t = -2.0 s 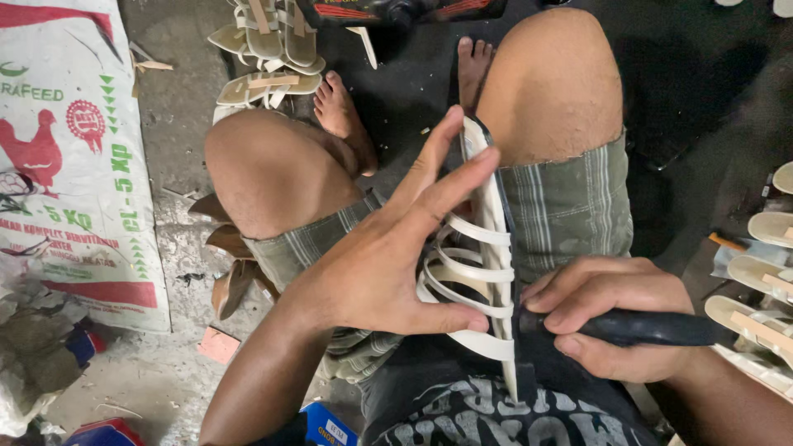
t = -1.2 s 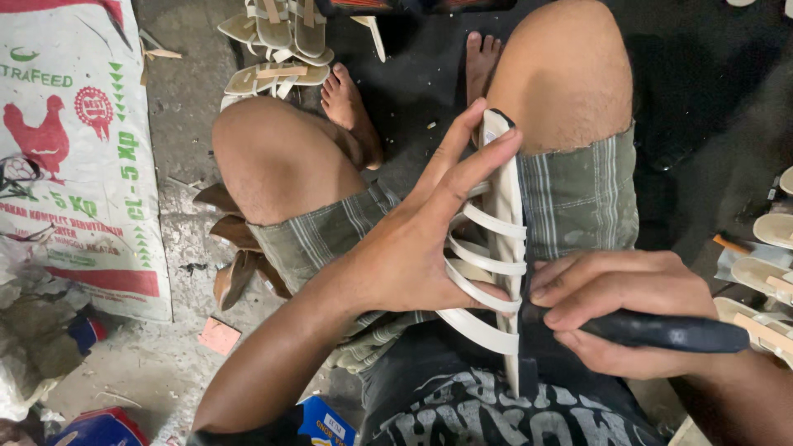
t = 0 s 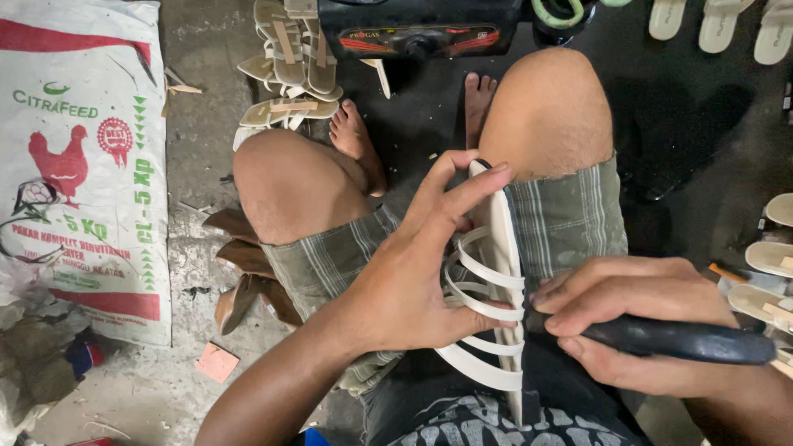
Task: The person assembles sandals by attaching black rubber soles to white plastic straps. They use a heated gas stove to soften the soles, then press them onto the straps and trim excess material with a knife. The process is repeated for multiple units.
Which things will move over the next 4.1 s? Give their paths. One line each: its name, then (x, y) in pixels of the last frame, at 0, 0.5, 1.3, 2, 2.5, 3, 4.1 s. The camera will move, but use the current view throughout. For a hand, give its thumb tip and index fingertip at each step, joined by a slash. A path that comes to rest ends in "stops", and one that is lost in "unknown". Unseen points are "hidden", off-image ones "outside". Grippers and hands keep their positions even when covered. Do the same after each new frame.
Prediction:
white strappy sandal with black sole: (502, 287) (498, 291) (501, 294) (502, 298) (510, 300) (517, 256) (537, 289)
black-handled hammer: (644, 337) (624, 345) (646, 336) (650, 321) (671, 311) (692, 251) (732, 304)
left hand: (513, 326)/(497, 179) (500, 355)/(495, 185) (504, 332)/(503, 194) (506, 320)/(507, 198) (520, 311)/(525, 205) (527, 253)/(509, 114) (560, 299)/(563, 219)
right hand: (571, 347)/(565, 330) (568, 369)/(566, 355) (584, 358)/(582, 340) (580, 343)/(572, 324) (599, 340)/(592, 321) (604, 275)/(600, 257) (639, 309)/(640, 293)

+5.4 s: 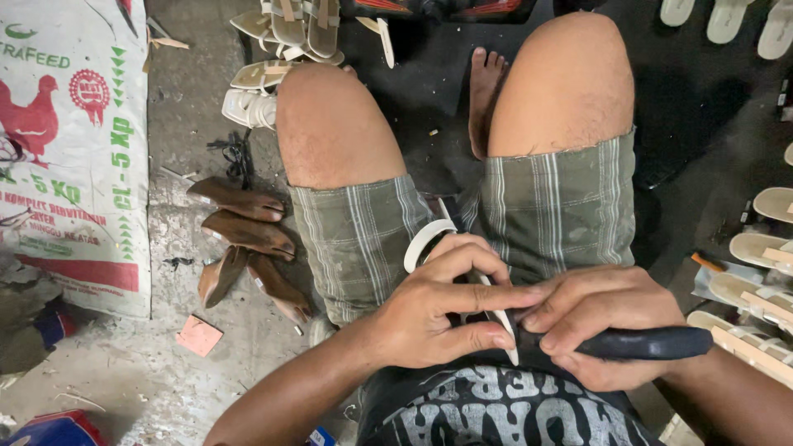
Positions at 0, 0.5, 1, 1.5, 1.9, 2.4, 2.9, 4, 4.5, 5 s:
white strappy sandal with black sole: (468, 275) (477, 288) (478, 279) (500, 237) (495, 229) (505, 232) (524, 231) stops
black-handled hammer: (617, 344) (597, 318) (603, 303) (599, 346) (613, 311) (619, 306) (631, 301) (610, 266) (611, 250) (626, 234)
left hand: (506, 346)/(526, 303) (526, 407)/(516, 256) (514, 339)/(518, 233) (525, 287)/(445, 130) (518, 310)/(507, 171) (518, 314)/(525, 193) (525, 311)/(557, 204) (526, 264)/(544, 113) (521, 256)/(538, 119) (514, 232)/(532, 125)
right hand: (561, 354)/(560, 345) (543, 344)/(534, 329) (555, 330)/(539, 309) (531, 336)/(560, 294) (560, 322)/(556, 307) (569, 324)/(565, 311) (581, 326)/(578, 314) (566, 285)/(560, 275) (566, 269)/(559, 259) (571, 251)/(566, 238)

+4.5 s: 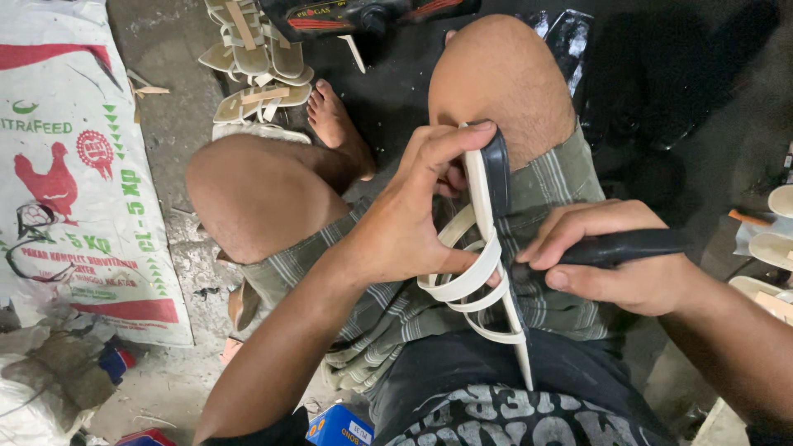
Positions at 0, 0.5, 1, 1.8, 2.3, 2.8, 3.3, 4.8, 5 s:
white strappy sandal with black sole: (491, 254) (497, 257) (501, 264) (494, 267) (395, 298) (523, 180) (511, 219) outside outside
black-handled hammer: (600, 251) (611, 238) (617, 227) (606, 185) (541, 292) (536, 262) stops
left hand: (494, 277)/(480, 138) (484, 252)/(480, 141) (486, 243)/(486, 138) (493, 231)/(491, 135) (467, 239)/(432, 129) (382, 179)/(313, 74) (499, 217)/(500, 151) (582, 77)/(590, 50) (588, 80)/(594, 54)
right hand: (549, 280)/(541, 270) (548, 264)/(540, 252) (547, 250)/(541, 235) (542, 227)/(531, 214) (551, 295)/(514, 223) (631, 247)/(602, 200) (542, 254)/(528, 220) outside outside

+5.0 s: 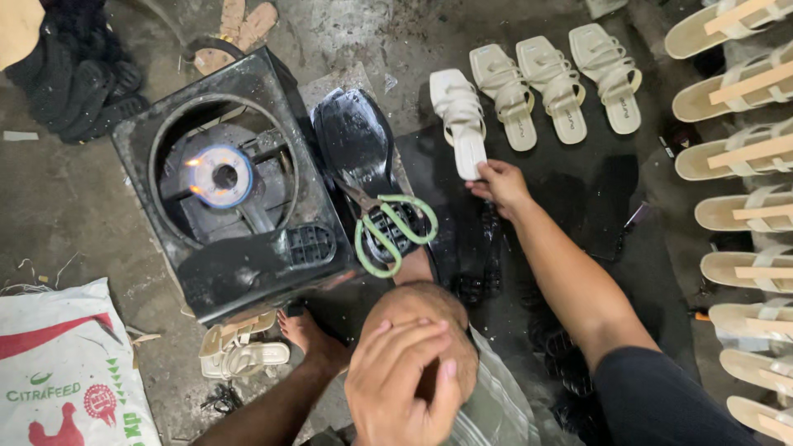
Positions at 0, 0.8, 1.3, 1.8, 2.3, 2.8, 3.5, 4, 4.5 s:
white strappy sandal with black sole: (460, 124) (452, 105) (407, 139) stops
black rubber sole: (256, 261) (256, 261) (249, 245) (148, 362) outside outside (170, 256) (258, 199) (178, 201)
green-handled scissors: (387, 223) (387, 223) (387, 223) (387, 223) (388, 180) (388, 185) (384, 216) stops
left hand: (445, 360)/(442, 342) (450, 346)/(444, 335) (338, 255)/(304, 188) (203, 374)/(122, 322) outside outside (129, 279)/(2, 249) (258, 247)/(213, 211) (201, 237)/(162, 218)
right hand: (475, 157)/(480, 155) (453, 156)/(471, 127) (469, 251)/(473, 240) (415, 218)/(419, 203) (385, 199)/(417, 167) (376, 187)/(379, 164) (311, 233)/(274, 172) (336, 187)/(299, 125) (330, 240)/(278, 171)

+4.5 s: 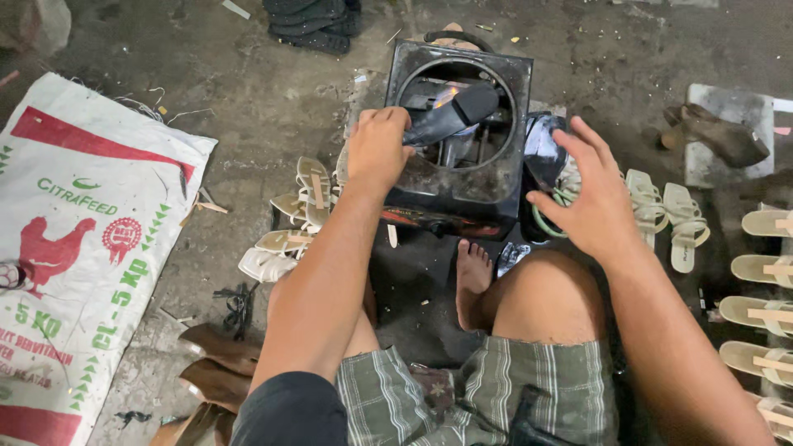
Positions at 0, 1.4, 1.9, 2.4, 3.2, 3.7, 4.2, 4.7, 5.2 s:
black rubber sole: (440, 119) (538, 303) (543, 318) (549, 335) (549, 335) (549, 335) (549, 335) (550, 328) (623, 358)
white strappy sandal upper: (269, 265) (226, 278) (430, 264) (476, 244) (409, 100) (528, 119) (458, 315) (480, 373) (475, 386)
left hand: (414, 153)/(408, 124) (224, 290)/(212, 296) (396, 341)/(357, 299) (474, 291)/(427, 260) (439, 228)/(419, 199) (433, 225)/(406, 187) (444, 316)/(430, 260) (467, 343)/(442, 285) (449, 365)/(449, 320)
right hand: (534, 200)/(559, 135) (550, 326)/(548, 300) (420, 371)/(391, 332) (509, 280)/(518, 240) (391, 96)/(402, 69) (518, 120)/(535, 93) (566, 316)/(510, 323) (590, 376)/(604, 337) (703, 387)/(682, 388)

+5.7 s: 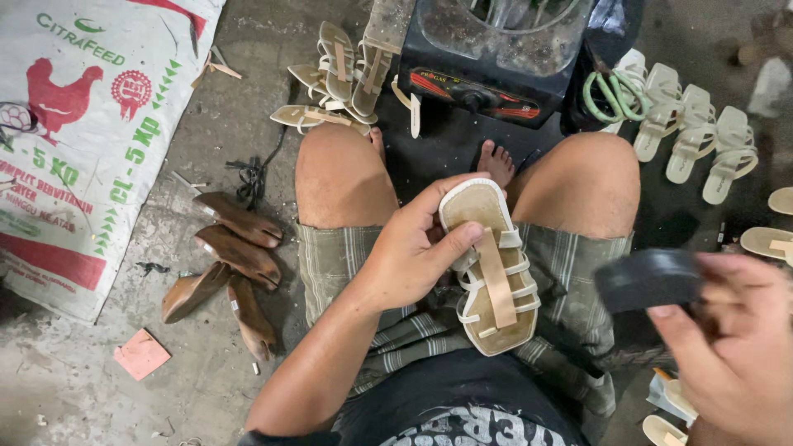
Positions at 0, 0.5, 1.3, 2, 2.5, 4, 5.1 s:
black rubber sole: (647, 297) (557, 331) (534, 321) (504, 325) (490, 311) (598, 274) (572, 305)
white strappy sandal upper: (491, 268) (489, 273) (488, 302) (477, 325) (502, 258) (558, 256) (553, 277)
left hand: (477, 228)/(486, 182) (450, 250)/(495, 192) (465, 270)/(516, 208) (501, 285)/(500, 232) (394, 219)/(408, 186) (516, 306)/(497, 265) (550, 310)/(557, 277)
right hand: (677, 301)/(692, 277) (565, 307)/(553, 258) (540, 289)/(545, 240) (510, 308)/(506, 258) (529, 384)/(520, 339) (637, 255)/(648, 235) (597, 301)/(605, 282)

